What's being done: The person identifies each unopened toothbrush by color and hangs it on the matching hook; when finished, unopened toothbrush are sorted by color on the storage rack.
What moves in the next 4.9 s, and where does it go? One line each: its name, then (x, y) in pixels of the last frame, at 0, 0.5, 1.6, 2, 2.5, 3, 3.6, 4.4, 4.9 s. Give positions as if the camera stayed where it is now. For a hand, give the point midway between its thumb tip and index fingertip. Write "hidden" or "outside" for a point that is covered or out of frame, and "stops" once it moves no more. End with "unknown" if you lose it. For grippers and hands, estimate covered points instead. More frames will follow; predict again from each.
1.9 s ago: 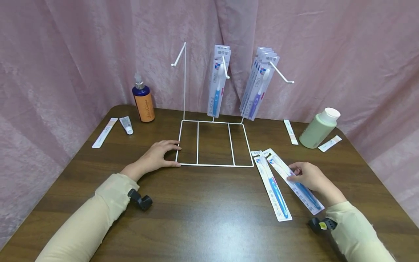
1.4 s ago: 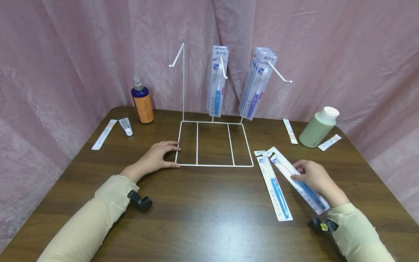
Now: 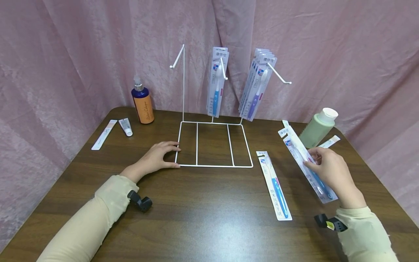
packaged blue toothbrush: (306, 164) (311, 146) (262, 114) (244, 111) (232, 111) (227, 105) (223, 95) (219, 91) (215, 87)
right hand: (303, 158) (312, 141) (265, 114) (248, 112) (235, 111) (230, 106) (225, 96) (220, 94) (225, 94)

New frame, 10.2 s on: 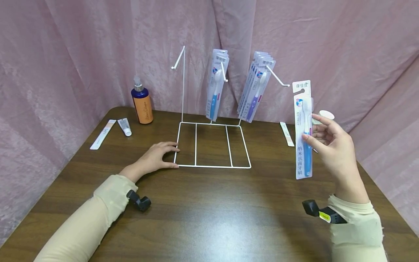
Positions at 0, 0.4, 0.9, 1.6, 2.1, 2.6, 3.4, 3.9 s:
packaged blue toothbrush: (303, 131) (289, 120) (254, 115) (234, 113) (228, 107) (223, 99) (220, 94) (214, 90)
right hand: (304, 126) (290, 117) (256, 112) (235, 111) (229, 105) (224, 97) stops

